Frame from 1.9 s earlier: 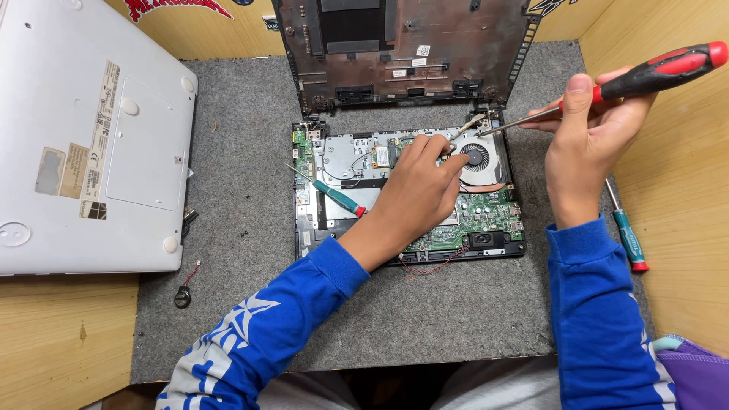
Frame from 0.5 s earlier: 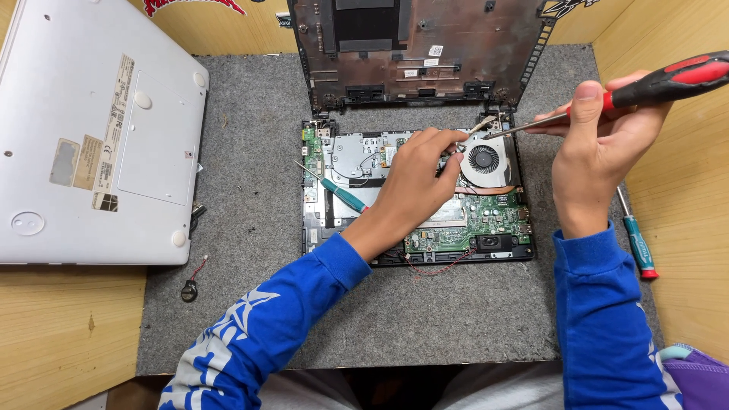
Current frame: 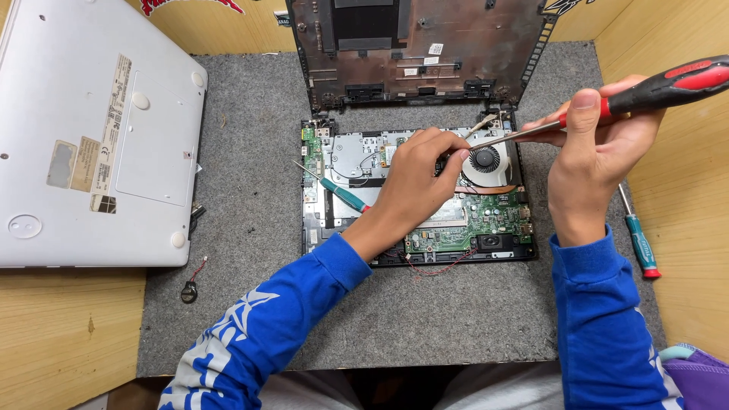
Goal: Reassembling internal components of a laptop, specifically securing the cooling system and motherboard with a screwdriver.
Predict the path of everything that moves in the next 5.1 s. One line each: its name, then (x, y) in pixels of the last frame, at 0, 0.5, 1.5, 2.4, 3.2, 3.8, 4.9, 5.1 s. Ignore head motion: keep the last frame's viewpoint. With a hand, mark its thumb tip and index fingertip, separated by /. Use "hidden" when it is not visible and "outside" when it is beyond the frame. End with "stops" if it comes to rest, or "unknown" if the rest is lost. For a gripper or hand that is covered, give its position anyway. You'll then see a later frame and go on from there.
large red and black screwdriver: (609, 107) (607, 108) (597, 109) (590, 110) (616, 106) (613, 113) (533, 111) (533, 111)
left hand: (463, 153)/(468, 155) (457, 138)/(466, 132) (467, 178)/(471, 172) (463, 171)/(474, 167) (474, 173)/(483, 158) (470, 168)/(468, 170) (291, 131)/(300, 128) (299, 137)/(307, 141)
right hand: (586, 88)/(606, 96) (600, 88)/(602, 100) (564, 97)/(587, 99) (561, 99)/(581, 102) (598, 87)/(611, 94) (579, 102)/(603, 100) (430, 154)/(445, 132) (343, 210)/(355, 172)

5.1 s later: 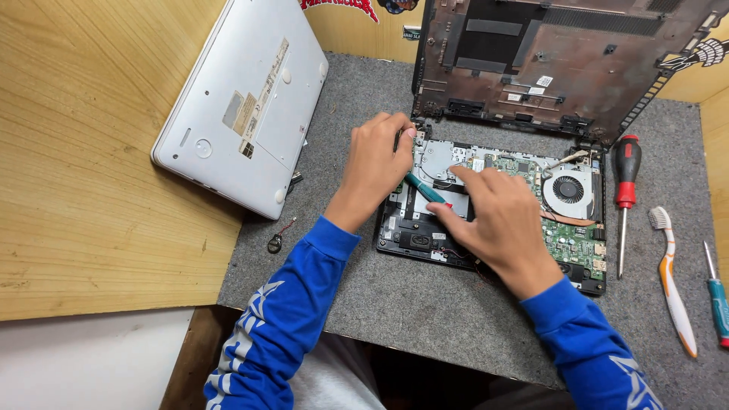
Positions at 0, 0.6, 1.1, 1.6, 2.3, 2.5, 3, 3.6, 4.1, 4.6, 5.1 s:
small teal screwdriver with red cap: (420, 187) (521, 153) (564, 167) (558, 169) (563, 169) (632, 169) (626, 181) (612, 183) stops
left hand: (409, 130)/(412, 135) (441, 120)/(445, 117) (487, 168)/(480, 168) (486, 175)/(485, 172) (491, 184)/(490, 155) (489, 181)/(497, 164) (552, 214)/(556, 205) (534, 215)/(542, 201) (545, 198)/(561, 166) (543, 200)/(567, 164) (546, 196)/(550, 187)
right hand: (434, 200)/(454, 169) (528, 167)/(540, 142) (581, 159)/(594, 155) (571, 158)/(584, 154) (573, 158)/(592, 153) (646, 153)/(665, 154) (639, 164)/(658, 166) (626, 164)/(643, 168) (646, 165)/(648, 166) (636, 165)/(642, 165) (635, 166)/(642, 165)

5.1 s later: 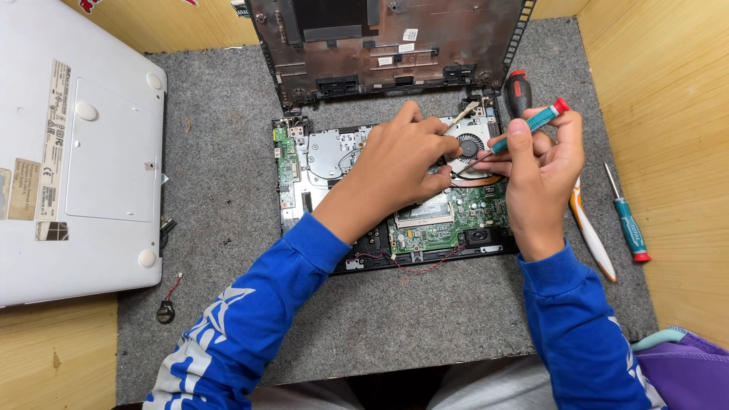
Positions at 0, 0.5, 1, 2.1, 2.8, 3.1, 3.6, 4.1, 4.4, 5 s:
small teal screwdriver with red cap: (510, 139) (508, 139) (501, 143) (486, 145) (485, 152) (485, 144) (488, 154) (478, 151) (486, 150) (468, 141)
left hand: (446, 170)/(447, 160) (446, 171)/(448, 162) (446, 172)/(445, 164) (461, 171)/(462, 174) (467, 175)/(464, 177) (469, 171)/(471, 173) (468, 173)/(459, 174) (469, 174)/(457, 178) (470, 173)/(462, 179) (458, 170)/(452, 174)
right hand: (520, 121)/(530, 115) (518, 120)/(527, 115) (503, 129)/(517, 120) (469, 145)/(486, 127) (457, 153)/(480, 138) (474, 152)/(504, 122) (456, 161)/(483, 150) (459, 167)/(485, 126) (466, 155)/(488, 134) (462, 146)/(468, 131)

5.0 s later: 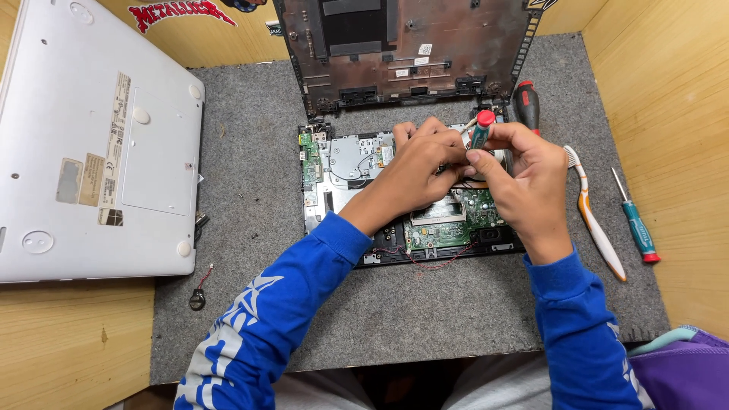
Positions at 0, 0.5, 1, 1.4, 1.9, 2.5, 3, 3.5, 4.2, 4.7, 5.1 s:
small teal screwdriver with red cap: (477, 142) (537, 131) (522, 138) (552, 131) (545, 136) (534, 140) (525, 144) (540, 138) (550, 111) (541, 102) (535, 110)
left hand: (468, 169)/(462, 173) (293, 168)/(304, 158) (247, 241)/(245, 242) (268, 208)/(282, 214) (291, 130)/(298, 139) (246, 149)/(244, 156) (240, 179)/(225, 195) (223, 193)/(220, 202) (344, 148)/(350, 165) (457, 115)/(461, 129) (457, 113)/(466, 130)
right hand: (472, 147)/(477, 133) (530, 128)/(552, 125) (513, 134)/(544, 139) (554, 127)/(566, 122) (541, 130)/(560, 129) (521, 137)/(549, 134) (510, 142)/(539, 137) (528, 134)/(559, 129) (537, 109)/(567, 98) (530, 95)/(559, 87) (517, 104)/(546, 98)

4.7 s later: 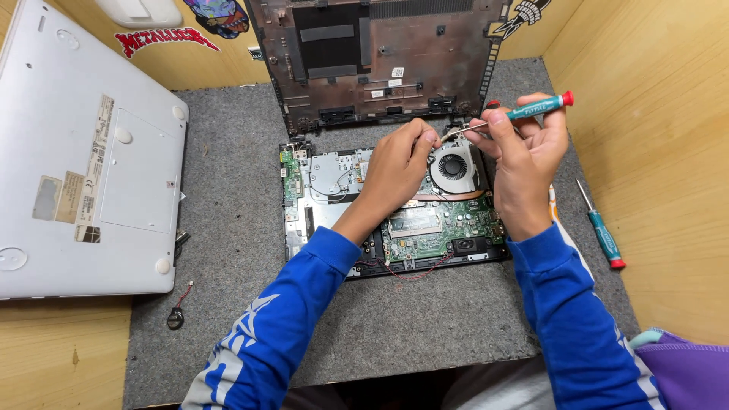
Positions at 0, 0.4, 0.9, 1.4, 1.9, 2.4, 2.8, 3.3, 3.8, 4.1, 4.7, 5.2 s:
small teal screwdriver with red cap: (507, 116) (501, 123) (496, 129) (494, 130) (510, 122) (510, 118) (506, 119) (502, 116) (504, 116) (513, 116) (512, 116) (506, 116)
beige wrapped laptop cable: (451, 133) (451, 133) (451, 133) (451, 133) (451, 133) (454, 131) (454, 133) (451, 134) (458, 115) stops
left hand: (431, 129)/(436, 143) (430, 127)/(441, 143) (430, 129)/(440, 143) (430, 132)/(438, 147) (429, 135)/(443, 140) (447, 169)/(453, 140) (444, 170)/(452, 145) (447, 168)/(447, 157) (448, 135)/(452, 136) (456, 146)/(461, 130) stops
right hand: (496, 109)/(523, 102) (484, 118)/(510, 112) (476, 123)/(506, 118) (473, 122)/(503, 120) (490, 116)/(523, 109) (495, 113)/(522, 104) (493, 116)/(516, 106) (485, 114)/(506, 105) (487, 115)/(506, 104) (498, 111)/(518, 102) (497, 112)/(517, 102) (491, 111)/(512, 101)

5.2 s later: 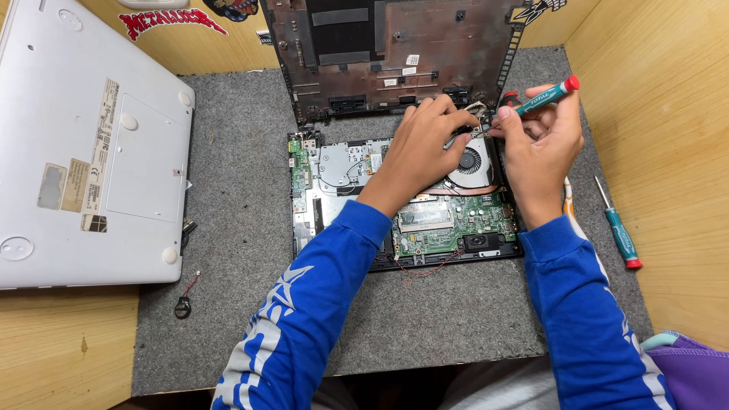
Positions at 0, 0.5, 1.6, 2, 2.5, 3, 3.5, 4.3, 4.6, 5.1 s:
left hand: (467, 138)/(474, 127) (470, 136)/(476, 134) (472, 153)/(478, 132) (478, 137)/(478, 131) (472, 136)/(476, 134) (470, 130)/(478, 128) (463, 135)/(478, 124) stops
right hand: (507, 104)/(530, 94) (506, 102)/(529, 94) (518, 101)/(542, 97) (519, 99)/(545, 96) (517, 101)/(542, 98) (512, 104)/(539, 98) (516, 103)/(545, 96) (510, 105)/(535, 100) (508, 106)/(533, 102) (498, 108)/(523, 101)

